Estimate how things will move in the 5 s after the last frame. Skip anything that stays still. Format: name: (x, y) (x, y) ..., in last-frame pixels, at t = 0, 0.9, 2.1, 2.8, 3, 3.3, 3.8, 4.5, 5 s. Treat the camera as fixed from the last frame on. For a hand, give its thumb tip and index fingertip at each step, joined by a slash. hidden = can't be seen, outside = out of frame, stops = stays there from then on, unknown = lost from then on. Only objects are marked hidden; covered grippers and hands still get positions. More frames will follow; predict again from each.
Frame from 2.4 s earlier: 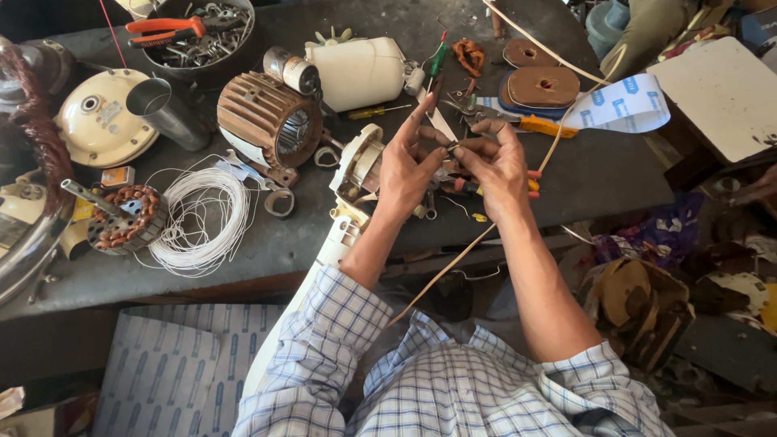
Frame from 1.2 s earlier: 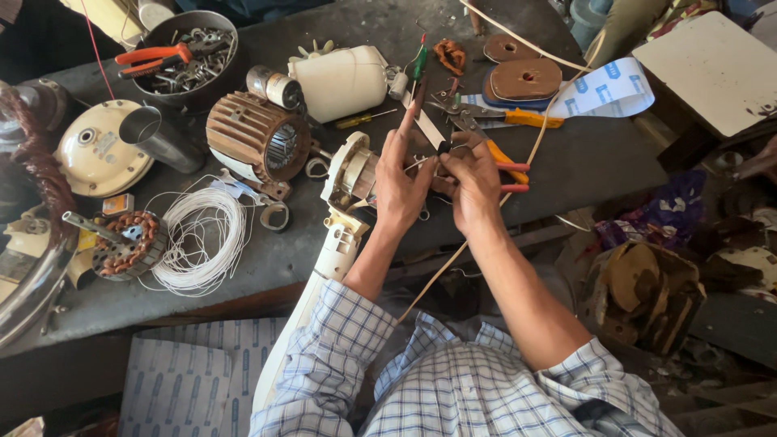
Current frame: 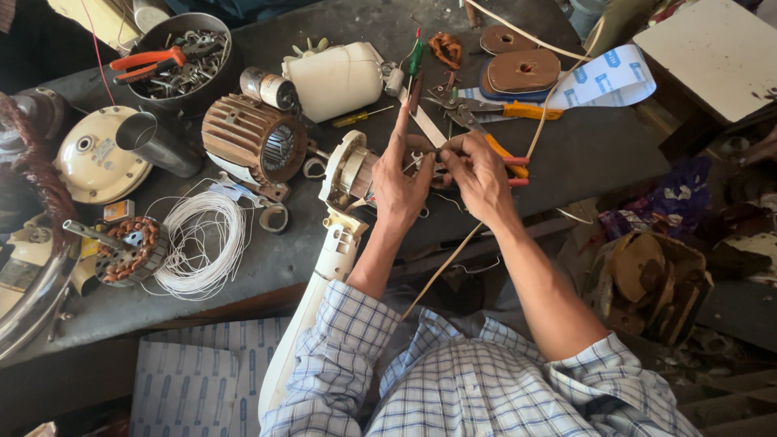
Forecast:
left hand: (428, 158)/(402, 98) (437, 164)/(412, 115) (435, 162)/(422, 121) (429, 155)/(402, 106) (430, 155)/(399, 107) (431, 157)/(394, 106) (434, 160)/(390, 101) (434, 163)/(385, 98) (441, 167)/(409, 108)
right hand: (443, 153)/(443, 153) (455, 147)/(447, 156) (448, 146)/(455, 131) (445, 152)/(438, 139) (445, 151)/(444, 142) (443, 153)/(441, 144) (452, 150)/(449, 159) stops

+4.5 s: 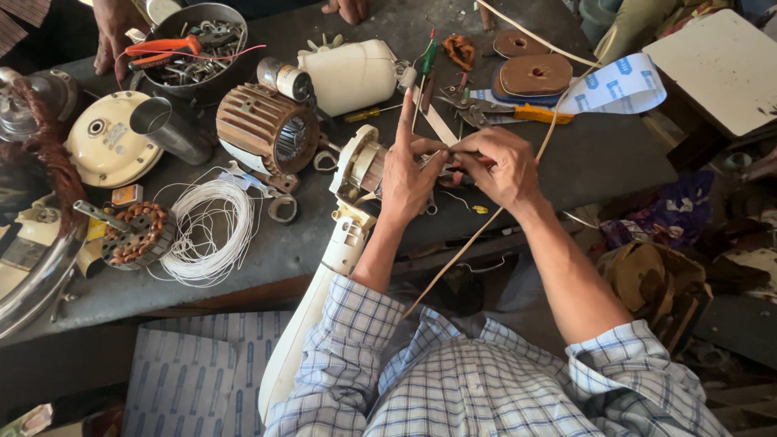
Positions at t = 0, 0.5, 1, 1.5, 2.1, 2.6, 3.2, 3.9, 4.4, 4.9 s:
black electrical tape roll: (283, 209) (283, 209) (283, 209) (283, 209) (283, 209) (283, 209) (283, 209) (283, 209) (287, 217) (397, 245)
red-topped capacitor with thin wires: (448, 161) (453, 163) (450, 162) (452, 163) (454, 166) (445, 178) (445, 176) (434, 177) (430, 187) (430, 187)
left hand: (443, 157)/(400, 90) (450, 161)/(423, 101) (446, 163)/(420, 97) (447, 162)/(416, 93) (444, 157)/(413, 97) (442, 159)/(411, 98) (437, 156)/(407, 104) (363, 210)/(326, 172) (300, 230)/(276, 195) (403, 274)/(364, 222)
right hand: (458, 155)/(456, 147) (459, 151)/(456, 152) (457, 145)/(452, 155) (462, 157)/(462, 147) (464, 154)/(462, 145) (463, 158)/(459, 146) (465, 168)/(458, 157) (464, 161)/(472, 154) (486, 167)/(489, 140) (449, 238)/(443, 215)

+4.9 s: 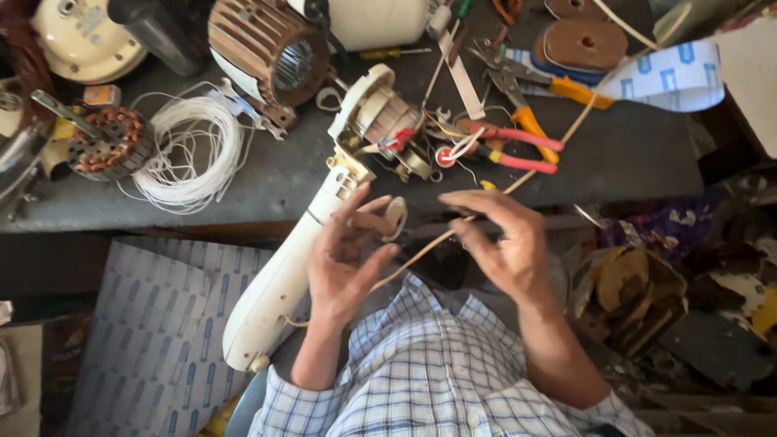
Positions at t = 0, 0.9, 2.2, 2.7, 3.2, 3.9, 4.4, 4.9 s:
black electrical tape roll: (396, 218) (436, 269) (431, 276) (431, 278) (437, 277) (434, 273) (431, 284) (437, 303)
left hand: (396, 250)/(364, 185) (447, 296)/(408, 218) (447, 297)/(411, 224) (449, 296)/(409, 221) (447, 300)/(415, 226) (445, 289)/(414, 221) (452, 300)/(423, 230) (441, 322)/(447, 251)
right hand: (455, 222)/(453, 196) (461, 267)/(453, 247) (453, 274)/(454, 264) (457, 276)/(457, 266) (462, 268)/(466, 261) (456, 266)/(462, 259) (459, 276)/(470, 246) (480, 295)/(473, 247)

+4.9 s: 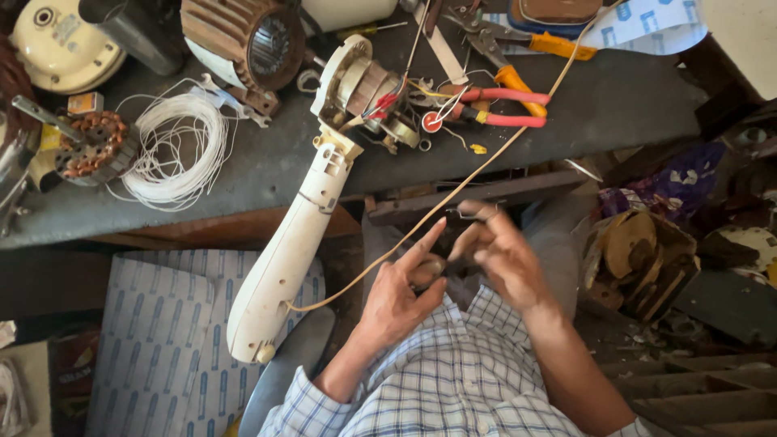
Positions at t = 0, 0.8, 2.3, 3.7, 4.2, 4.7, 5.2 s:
black electrical tape roll: (431, 267) (419, 294) hidden (236, 162) stops
red-topped capacitor with thin wires: (431, 121) (431, 121) (431, 121) (431, 121) (466, 111) stops
left hand: (439, 288)/(437, 216) (417, 314)/(430, 241) (439, 319)/(441, 251) (347, 156)/(334, 96) (461, 114)/(463, 42) (459, 107)/(448, 38) (457, 103)/(438, 38)
right hand: (476, 257)/(464, 211) (454, 284)/(444, 272) (458, 282)/(452, 267) (532, 199)/(542, 184) (492, 112)/(502, 97) (482, 102)/(483, 92) (479, 109)/(476, 88)

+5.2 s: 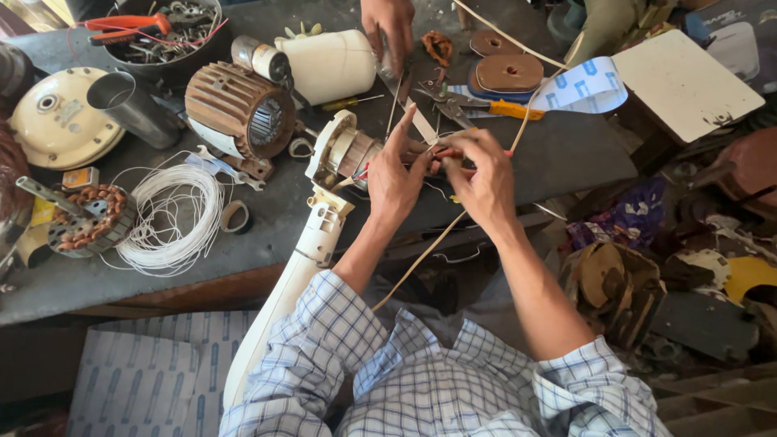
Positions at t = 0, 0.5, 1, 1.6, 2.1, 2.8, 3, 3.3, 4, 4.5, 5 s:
left hand: (430, 157)/(410, 106) (428, 158)/(404, 103) (427, 161)/(402, 109) (428, 162)/(418, 114) (430, 163)/(422, 115) (430, 171)/(416, 123) (427, 173)/(411, 122) (424, 170)/(405, 121) (424, 169)/(397, 122) (422, 172)/(397, 122) (425, 169)/(413, 123)
right hand: (450, 161)/(445, 144) (443, 163)/(437, 140) (441, 150)/(438, 143) (447, 155)/(459, 148) (449, 157)/(451, 151) (449, 157)/(450, 153) (446, 163)/(443, 155) (443, 161)/(442, 153) (450, 147)/(440, 148) (431, 162)/(438, 140) (434, 163)/(442, 140)

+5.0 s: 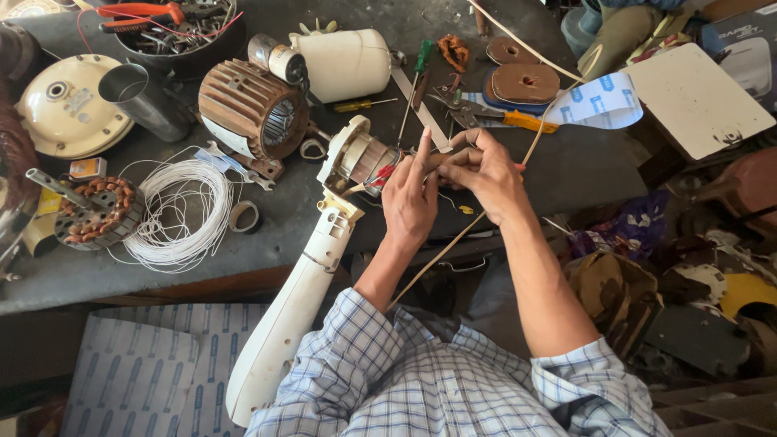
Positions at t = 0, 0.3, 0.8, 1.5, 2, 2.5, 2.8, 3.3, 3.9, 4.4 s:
left hand: (433, 174)/(425, 127) (442, 179)/(435, 138) (438, 175)/(415, 126) (440, 178)/(409, 133) (445, 174)/(432, 137) (442, 171)/(418, 120) (439, 173)/(414, 121) (438, 172)/(419, 121) (444, 179)/(432, 138) (441, 173)/(434, 135)
right hand: (443, 167)/(451, 144) (452, 165)/(461, 141) (451, 175)/(456, 149) (446, 169)/(459, 133) (452, 164)/(463, 132) (457, 167)/(452, 146) (452, 175)/(455, 149) (450, 178)/(460, 149) (455, 174)/(478, 134) (457, 171)/(473, 135)

